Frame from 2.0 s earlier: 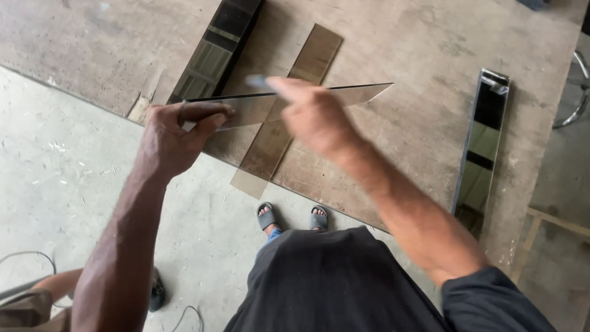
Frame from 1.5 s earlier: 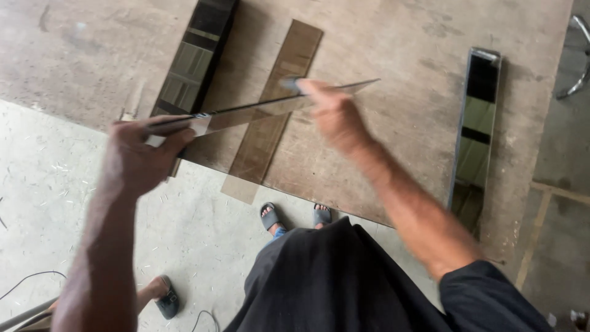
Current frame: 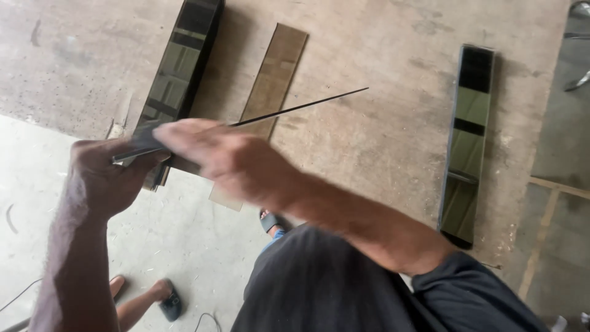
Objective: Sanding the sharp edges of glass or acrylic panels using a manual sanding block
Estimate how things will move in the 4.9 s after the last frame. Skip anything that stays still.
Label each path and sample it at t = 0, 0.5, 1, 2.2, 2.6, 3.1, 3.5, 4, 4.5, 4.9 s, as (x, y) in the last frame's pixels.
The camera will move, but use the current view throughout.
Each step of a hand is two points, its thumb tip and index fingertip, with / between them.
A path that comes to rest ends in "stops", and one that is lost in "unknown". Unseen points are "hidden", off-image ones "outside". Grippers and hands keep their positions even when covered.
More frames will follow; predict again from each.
dark gray sanding block: (147, 136) (379, 167) (400, 230) (493, 298) (491, 285) (394, 205) (328, 176) (275, 81) (277, 83) (342, 64)
long tinted glass strip: (244, 124) (217, 128) (351, 106) (451, 169) (465, 147) stops
long tinted glass strip: (262, 111) (262, 111) (262, 111) (262, 111) (262, 111) (262, 111) (243, 114) (232, 133) (239, 119) (237, 119)
left hand: (163, 156)/(159, 138) (131, 154)/(150, 145) (289, 146)/(296, 136) (448, 236)/(458, 256) (405, 236)/(403, 248) (216, 195)/(225, 197) (198, 175)/(201, 170) (164, 158)/(165, 148) (159, 141)/(165, 134) (157, 143)/(165, 137)
right hand: (206, 146)/(166, 136) (384, 181)/(387, 162) (404, 248)/(406, 225) (492, 315)/(501, 294) (497, 297)/(508, 286) (394, 205)/(400, 193) (334, 175)/(338, 164) (290, 103)/(282, 80) (298, 109)/(284, 87) (356, 85)/(347, 63)

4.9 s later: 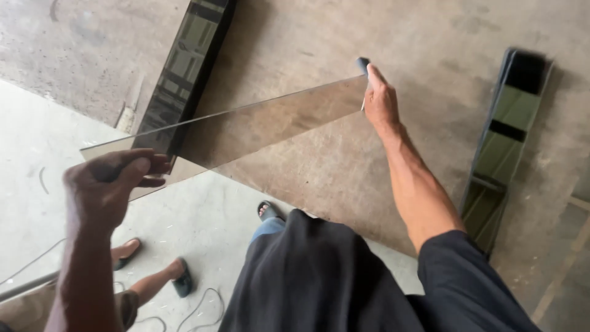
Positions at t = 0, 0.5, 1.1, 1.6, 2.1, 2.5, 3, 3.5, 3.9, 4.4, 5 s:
dark gray sanding block: (364, 65) (233, 92) (114, 134) (163, 138) (253, 117) (364, 102) (372, 100) (226, 134) (163, 165) (405, 141) (377, 169)
long tinted glass strip: (235, 134) (219, 138) (234, 130) (247, 132) (234, 135) (227, 141) (237, 140) (231, 145) (237, 149) (229, 99) (331, 55)
left hand: (147, 161)/(156, 153) (142, 161)/(147, 151) (147, 165)/(138, 175) (150, 166)/(149, 159) (139, 159)/(139, 154) (144, 168)/(139, 151) (151, 167)/(147, 154) (146, 172)/(143, 161) (140, 173)/(139, 161) (114, 100)/(115, 62) (318, 90)/outside
right hand: (377, 89)/(370, 64) (249, 122)/(233, 95) (156, 163)/(113, 141) (196, 162)/(160, 140) (276, 148)/(256, 118) (376, 129)/(369, 102) (386, 123)/(384, 99) (263, 165)/(226, 144) (220, 180)/(180, 160) (415, 153)/(417, 131) (386, 169)/(380, 166)

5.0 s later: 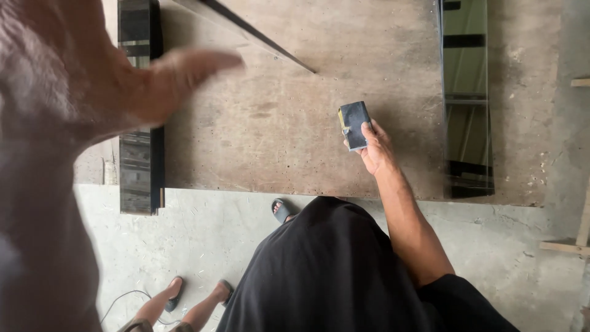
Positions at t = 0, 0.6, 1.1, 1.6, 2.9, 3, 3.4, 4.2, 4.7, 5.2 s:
dark gray sanding block: (355, 124) (286, 50) (233, 75) (110, 144) (23, 241) (51, 220) (218, 119) (271, 93) (152, 156) (10, 245)
long tinted glass strip: (244, 30) (139, 139) (155, 155) (152, 169) (131, 185) (130, 183) (136, 181) (158, 172) (150, 176) (143, 174)
left hand: (217, 63)/outside (34, 173)/(40, 160) (62, 205)/(67, 200) (77, 217)/(82, 211) (86, 223)/(86, 217) (93, 221)/(88, 218) (94, 223)/(80, 211) (90, 230)/(78, 217) (97, 221)/(85, 215) (88, 215)/(83, 225)
right hand: (363, 122)/(357, 121) (294, 75)/(290, 48) (264, 86)/(244, 63) (142, 160)/(112, 153) (81, 231)/(32, 237) (98, 220)/(57, 219) (242, 137)/(209, 121) (303, 103)/(281, 86) (180, 172)/(143, 166) (92, 235)/(16, 246)

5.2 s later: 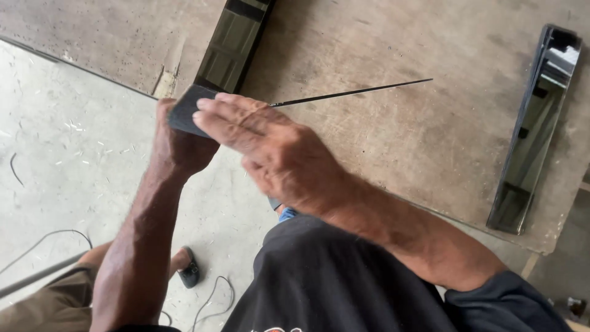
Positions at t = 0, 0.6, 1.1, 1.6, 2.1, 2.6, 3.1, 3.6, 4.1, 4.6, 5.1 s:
dark gray sanding block: (192, 111) (289, 100) (434, 79) (354, 40) (415, 53) (438, 199) (483, 231) (542, 260) (526, 275) (506, 292) (500, 291)
long tinted glass strip: (309, 99) (320, 101) (316, 101) (298, 91) (297, 98) (381, 79) (481, 83) (487, 141) (506, 162) (532, 141) (532, 141)
left hand: (225, 117)/(215, 125) (244, 125)/(243, 110) (245, 125)/(244, 109) (242, 93)/(247, 92) (223, 120)/(226, 116) (297, 107)/(302, 104) (455, 96)/(454, 93) (451, 172)/(456, 184) (488, 223)/(492, 245) (488, 209)/(537, 218) (486, 213)/(522, 218)
right hand: (262, 139)/(216, 114) (338, 127)/(314, 100) (444, 99)/(433, 80) (355, 78)/(358, 43) (418, 77)/(414, 52) (435, 215)/(447, 196) (478, 248)/(489, 228) (537, 271)/(554, 259) (524, 288)/(541, 278) (504, 305)/(517, 293) (500, 303)/(508, 292)

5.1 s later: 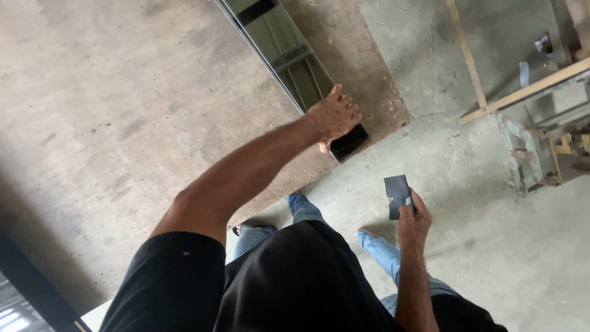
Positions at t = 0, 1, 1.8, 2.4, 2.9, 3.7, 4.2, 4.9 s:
dark gray sanding block: (398, 196) (370, 191) (322, 156) (335, 179) (227, 171) (142, 240) (156, 199) outside
long tinted glass strip: hidden hidden hidden (2, 272) (2, 272) (11, 276) outside (19, 294)
left hand: (328, 145)/(358, 116) (293, 60)/(297, 5) outside (206, 32)/(166, 12) outside outside outside outside
right hand: (403, 210)/(407, 188) (383, 184)/(380, 172) (335, 147)/(341, 162) (344, 176)/(336, 169) (226, 172)/(227, 166) (138, 242)/(139, 231) (153, 200)/(151, 186) outside

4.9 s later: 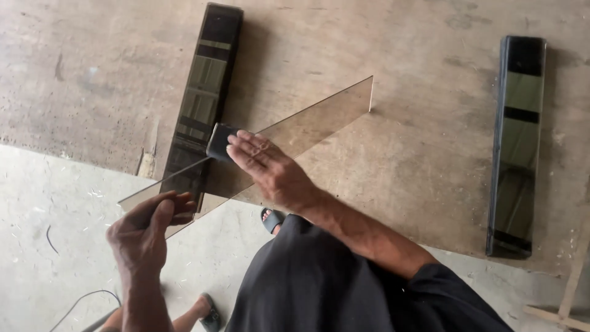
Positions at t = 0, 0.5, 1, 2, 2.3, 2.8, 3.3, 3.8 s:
dark gray sanding block: (224, 143) (355, 64) (295, 94) (229, 135) (124, 205) (246, 152) (295, 136) (379, 101)
left hand: (169, 199)/(177, 193) (167, 191)/(177, 191) (168, 201)/(172, 192) (168, 198)/(167, 189) (172, 200)/(169, 201) (170, 200)/(169, 194) (171, 203)/(169, 193) (176, 211)/(171, 198)
right hand: (255, 150)/(237, 137) (361, 87)/(351, 70) (299, 119)/(287, 104) (249, 163)/(227, 142) (175, 212)/(133, 201) (256, 176)/(229, 158) (334, 157)/(312, 134) (385, 121)/(374, 100)

